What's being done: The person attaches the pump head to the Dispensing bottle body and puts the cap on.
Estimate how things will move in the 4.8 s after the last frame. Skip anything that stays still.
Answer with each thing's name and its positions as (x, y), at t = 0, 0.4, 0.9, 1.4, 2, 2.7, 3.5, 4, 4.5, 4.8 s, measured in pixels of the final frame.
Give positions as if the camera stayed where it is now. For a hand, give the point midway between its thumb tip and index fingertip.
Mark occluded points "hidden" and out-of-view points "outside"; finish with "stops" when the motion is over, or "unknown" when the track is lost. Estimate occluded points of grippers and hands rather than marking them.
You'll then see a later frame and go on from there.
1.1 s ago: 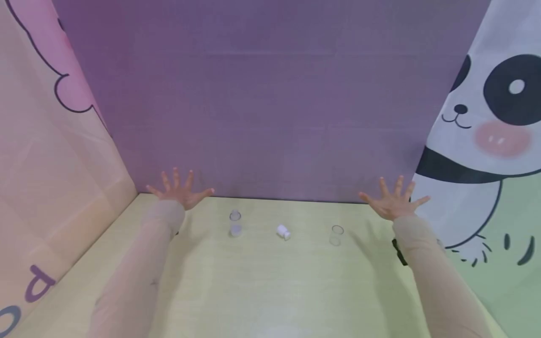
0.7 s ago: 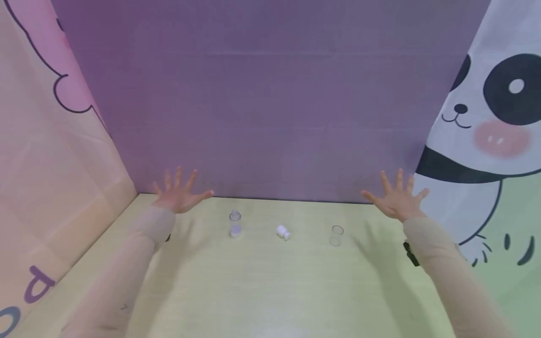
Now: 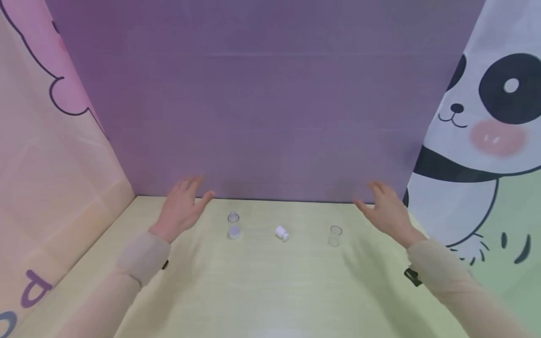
left hand: (209, 183) (212, 203) (217, 221) (218, 223) (227, 220) (234, 229) (236, 228) stops
right hand: (363, 192) (352, 207) (340, 223) (326, 229) (301, 223) (286, 228) (282, 231) (281, 233) (284, 231) (286, 230)

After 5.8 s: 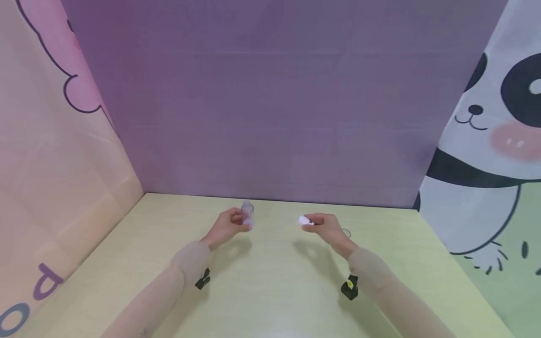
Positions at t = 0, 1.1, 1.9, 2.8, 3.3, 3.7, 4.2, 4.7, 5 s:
clear dispensing bottle body: (248, 215) (261, 226) (263, 231) (269, 238) stops
white pump head: (305, 221) (306, 227) (307, 224) (295, 226) (293, 227) stops
left hand: (251, 219) (261, 230) (264, 235) (268, 239) stops
right hand: (304, 222) (304, 226) (305, 224) (294, 225) (292, 225) (289, 226) stops

